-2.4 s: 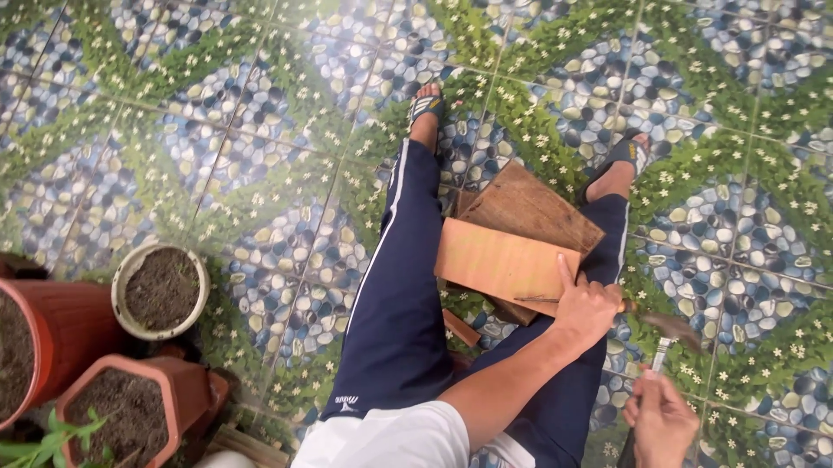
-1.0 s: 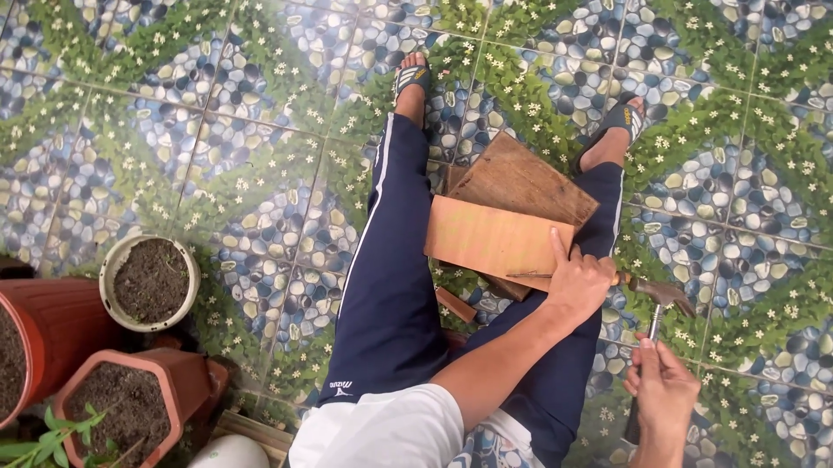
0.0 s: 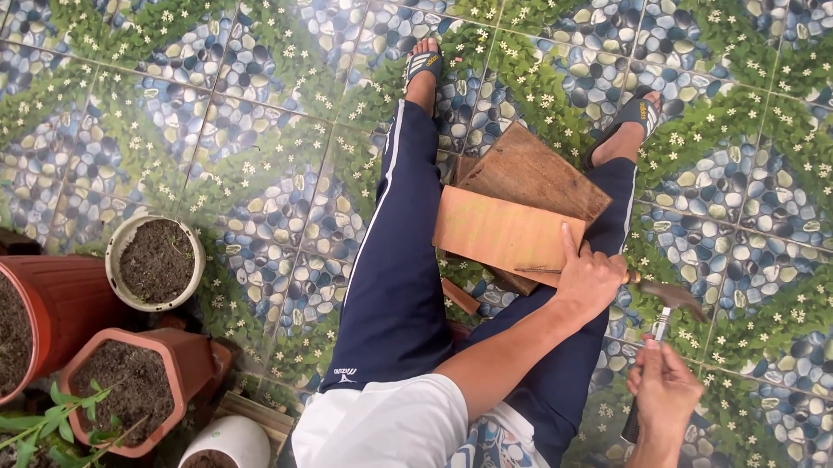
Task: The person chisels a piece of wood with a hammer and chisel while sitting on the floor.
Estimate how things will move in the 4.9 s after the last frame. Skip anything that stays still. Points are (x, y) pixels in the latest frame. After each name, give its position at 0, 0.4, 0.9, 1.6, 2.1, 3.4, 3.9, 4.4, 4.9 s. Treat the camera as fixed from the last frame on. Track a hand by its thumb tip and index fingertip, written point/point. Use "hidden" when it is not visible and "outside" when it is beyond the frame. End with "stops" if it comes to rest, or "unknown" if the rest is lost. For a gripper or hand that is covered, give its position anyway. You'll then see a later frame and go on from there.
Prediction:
right hand: (646, 346)/(638, 342) (655, 346)/(651, 334) (649, 347)/(644, 336) (646, 344)/(638, 336) (656, 343)/(648, 335) (655, 347)/(649, 336) (662, 345)/(655, 337) (659, 345)/(650, 339) (653, 348)/(648, 339)

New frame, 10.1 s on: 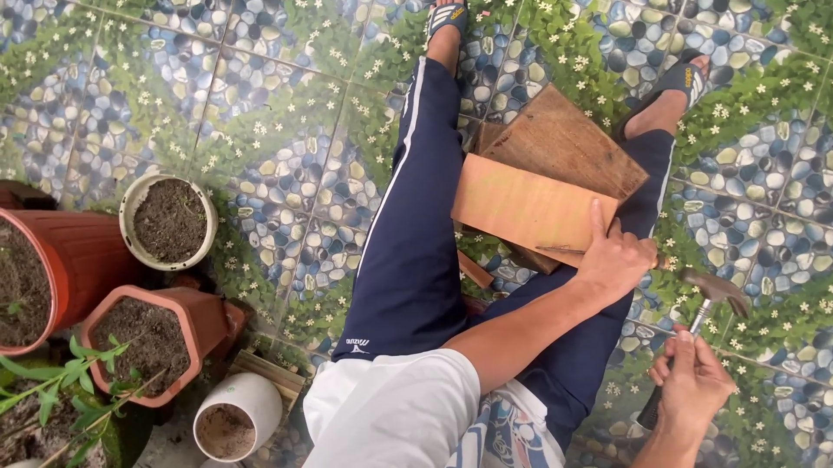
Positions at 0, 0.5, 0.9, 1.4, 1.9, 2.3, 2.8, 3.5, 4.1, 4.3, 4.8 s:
claw hammer with black grip: (699, 317) (694, 315) (683, 318) (689, 316) (698, 319) (687, 317) (690, 316) (682, 317) (692, 317) (685, 317) (683, 314)
right hand: (683, 332)/(671, 326) (679, 333)/(669, 326) (666, 336)/(655, 332) (669, 331)/(663, 324) (679, 333)/(669, 328) (672, 335)/(664, 327) (674, 334)/(664, 328) (665, 334)/(656, 327) (675, 331)/(666, 324) stops

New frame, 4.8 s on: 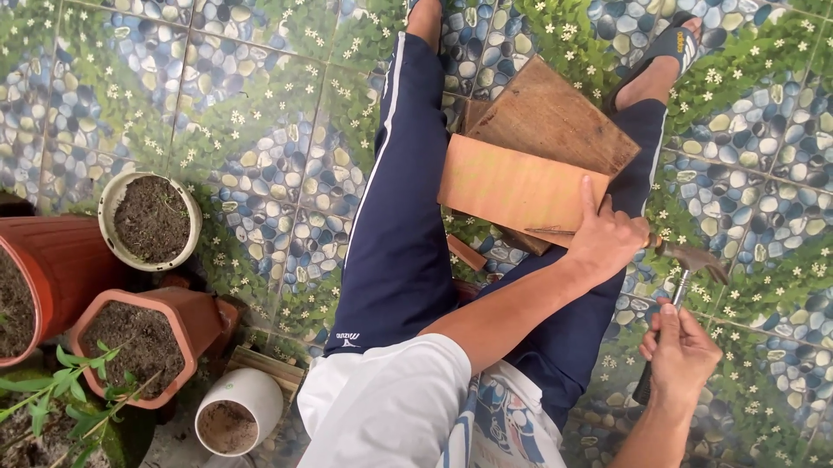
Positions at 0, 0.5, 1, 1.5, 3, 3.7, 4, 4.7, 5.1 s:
left hand: (617, 223)/(622, 235) (616, 223)/(620, 236) (617, 224)/(622, 236) (622, 220)/(622, 237) (631, 223)/(636, 241) (631, 226)/(635, 240) (640, 223)/(636, 241) (632, 228)/(635, 244) (640, 222)/(634, 242)

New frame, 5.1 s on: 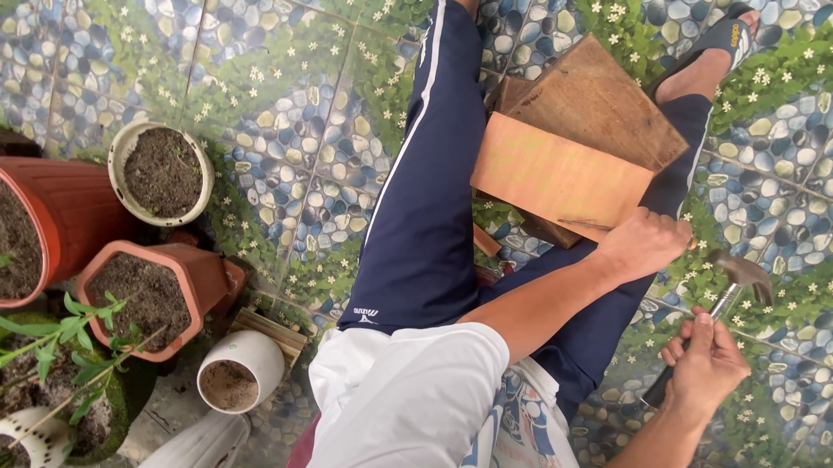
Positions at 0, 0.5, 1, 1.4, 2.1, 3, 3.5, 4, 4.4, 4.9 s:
claw hammer with black grip: (722, 302) (717, 301) (717, 298) (711, 297) (723, 299) (709, 297) (707, 295) (714, 298) stops
left hand: (672, 225)/(663, 244) (668, 228)/(664, 245) (670, 226)/(663, 245) (665, 231)/(664, 246) (672, 228)/(676, 224) (669, 218)/(660, 232) stops
right hand: (701, 316)/(691, 310) (698, 316)/(689, 308) (698, 312)/(687, 306) (694, 314)/(686, 308) (699, 315)/(689, 309) (689, 313)/(680, 307) (688, 310)/(668, 332) (695, 313)/(678, 317) (701, 311)/(688, 306) (701, 314)/(690, 305)

